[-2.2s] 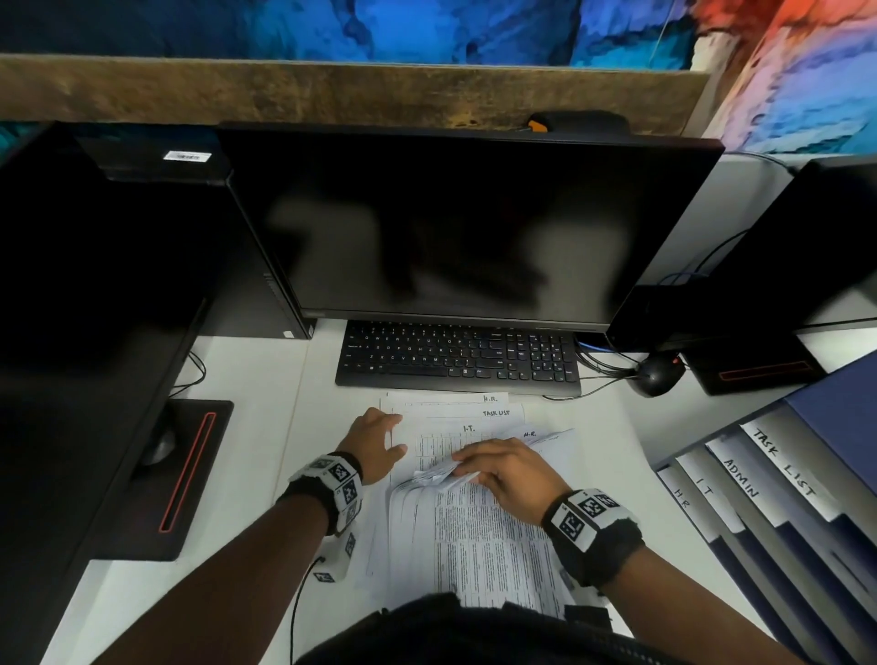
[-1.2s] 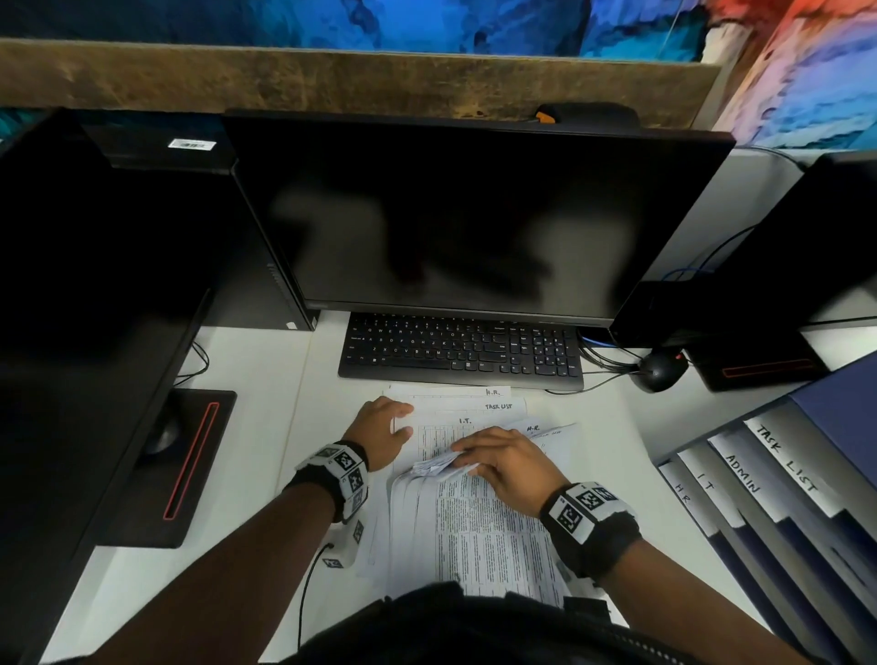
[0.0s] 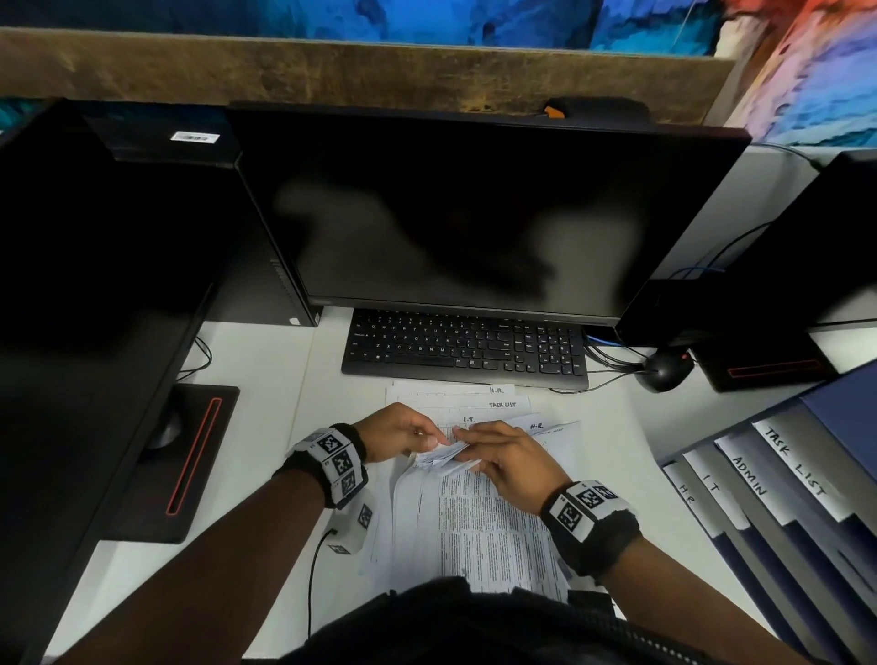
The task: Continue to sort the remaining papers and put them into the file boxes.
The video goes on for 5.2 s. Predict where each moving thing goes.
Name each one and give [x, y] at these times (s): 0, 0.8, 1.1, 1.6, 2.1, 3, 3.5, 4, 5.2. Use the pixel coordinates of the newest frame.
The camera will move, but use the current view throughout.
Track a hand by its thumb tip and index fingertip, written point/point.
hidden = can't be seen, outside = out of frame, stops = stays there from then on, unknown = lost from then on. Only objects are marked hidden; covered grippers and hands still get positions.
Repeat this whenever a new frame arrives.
stack of printed sheets marked TASK LIST: [463, 406] [463, 406] [463, 406] [463, 406] [454, 414] [462, 412] [460, 412] [469, 417] [480, 420]
left hand: [436, 441]/[447, 446] [424, 432]/[419, 432] [421, 444]/[424, 440] [401, 412]/[401, 392] [413, 416]/[408, 404] [420, 420]/[416, 418] [421, 417]/[415, 418] [427, 433]/[427, 437] [429, 411]/[429, 415]

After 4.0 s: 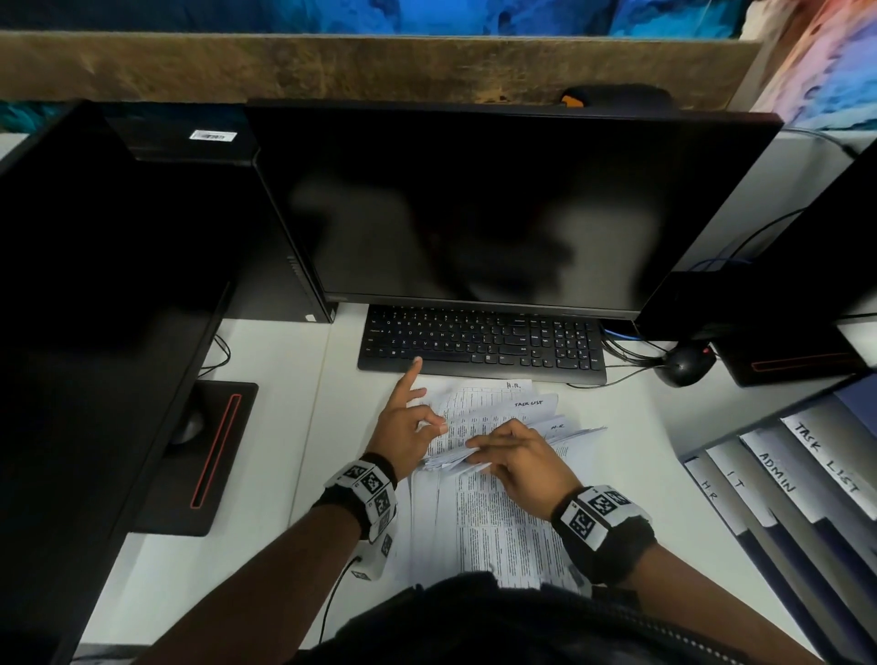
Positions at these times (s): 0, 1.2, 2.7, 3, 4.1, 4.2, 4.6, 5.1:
stack of printed sheets marked TASK LIST: [491, 413] [503, 416] [547, 471] [581, 502] [630, 503] [616, 518] [605, 506] [698, 537]
left hand: [445, 429]/[445, 432] [447, 407]/[448, 411] [516, 327]/[518, 309] [546, 345]/[554, 305] [526, 396]/[514, 366] [518, 422]/[500, 392] [507, 422]/[508, 413] [558, 427]/[562, 396]
right hand: [494, 466]/[463, 458] [502, 460]/[468, 454] [565, 366]/[531, 360] [593, 350]/[560, 345] [651, 405]/[677, 387] [619, 431]/[647, 423] [613, 437]/[625, 434] [703, 442]/[709, 407]

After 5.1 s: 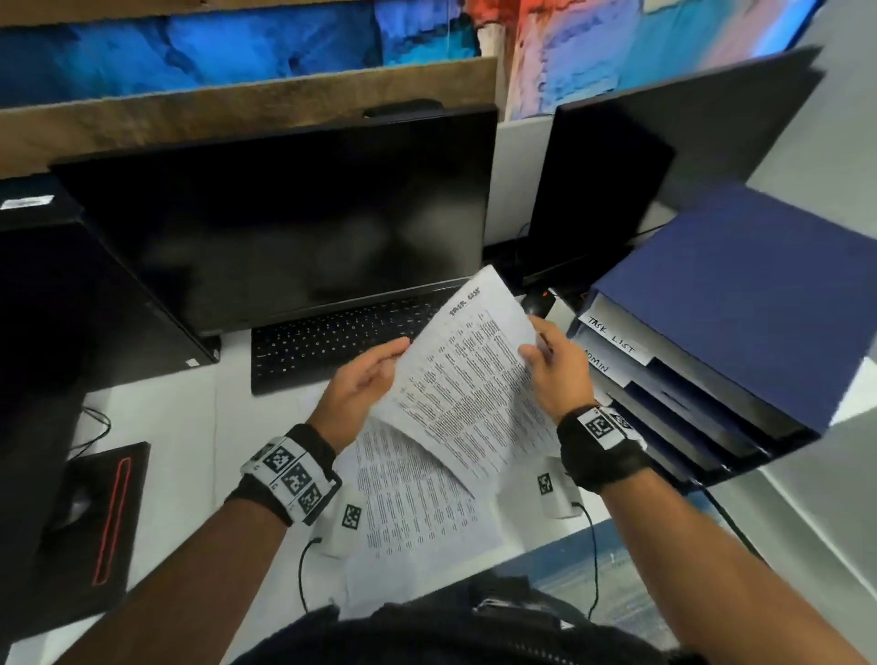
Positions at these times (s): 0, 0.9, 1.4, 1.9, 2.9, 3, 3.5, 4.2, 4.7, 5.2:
stack of printed sheets marked TASK LIST: [469, 381] [539, 417] [575, 399] [624, 400] [690, 373] [687, 369] [686, 362] [675, 360] hidden hidden
pile of printed sheets marked H.R. and I.T.: [408, 500] [408, 500] [408, 500] [408, 500] [408, 500] [408, 500] [408, 500] [408, 500] [408, 500] [407, 479]
left hand: [399, 362]/[405, 342] [472, 360]/[478, 348] [500, 358]/[503, 350] [536, 368]/[542, 360] [625, 346]/[608, 351] [628, 343]/[608, 345] [635, 335]/[628, 337] [498, 350]/[500, 349] [341, 403]/[343, 398] [333, 429]/[314, 407]
right hand: [523, 348]/[520, 321] [644, 407]/[638, 398] [715, 438]/[729, 424] [697, 462]/[694, 438] [750, 444]/[761, 445] [751, 441]/[758, 443] [734, 423]/[741, 409] [570, 365]/[560, 359] [458, 375]/[446, 372] [436, 411]/[433, 390]

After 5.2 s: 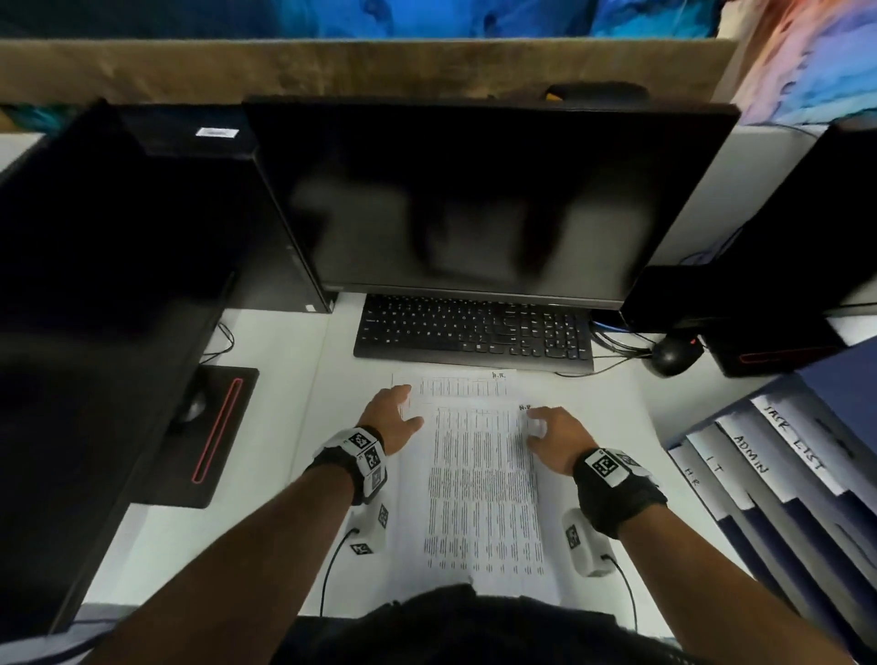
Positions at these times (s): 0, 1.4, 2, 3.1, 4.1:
left hand: [419, 419]/[406, 389] [420, 417]/[423, 402] [420, 418]/[415, 398] [417, 424]/[413, 400] [406, 416]/[408, 408]
right hand: [530, 438]/[531, 412] [476, 436]/[446, 435] [501, 437]/[443, 420] [461, 448]/[449, 437] [452, 425]/[444, 414]

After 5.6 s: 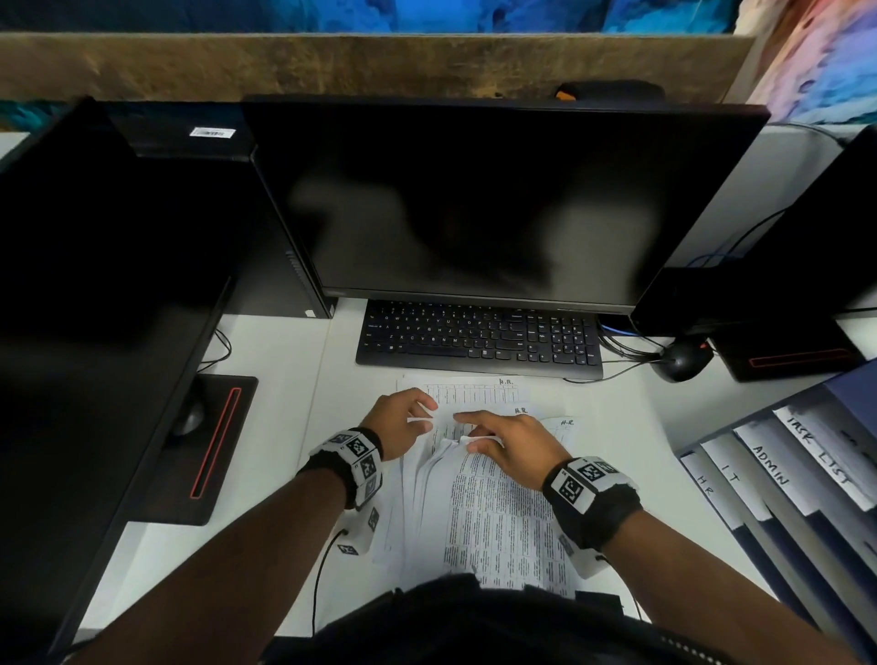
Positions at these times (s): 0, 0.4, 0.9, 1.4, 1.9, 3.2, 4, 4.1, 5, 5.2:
left hand: [427, 423]/[432, 412] [445, 409]/[452, 414] [417, 426]/[410, 402] [421, 415]/[419, 410] [426, 414]/[432, 413] [443, 424]/[448, 433] [444, 433]/[452, 419] [442, 440]/[448, 439] [438, 416]/[439, 400] [440, 430]/[449, 424]
right hand: [469, 440]/[456, 423] [465, 445]/[454, 441] [469, 443]/[455, 425] [469, 453]/[460, 449] [472, 466]/[452, 452] [469, 462]/[450, 450] stops

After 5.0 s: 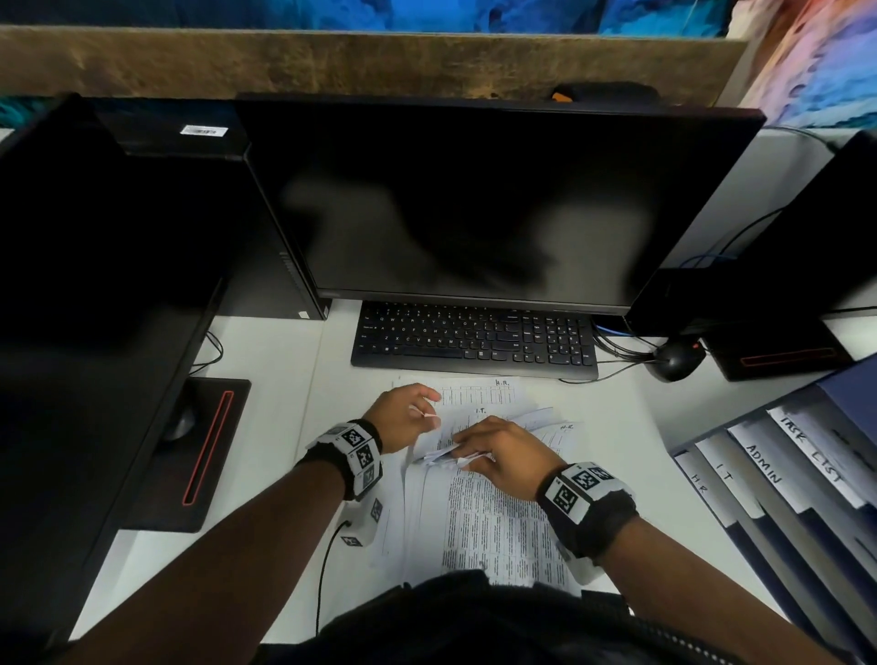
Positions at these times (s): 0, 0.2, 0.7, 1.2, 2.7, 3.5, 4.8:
left hand: [435, 419]/[436, 403] [438, 432]/[447, 427] [421, 415]/[425, 400] [421, 427]/[418, 398] [415, 392]/[416, 386] [424, 412]/[425, 418] [431, 407]/[424, 372]

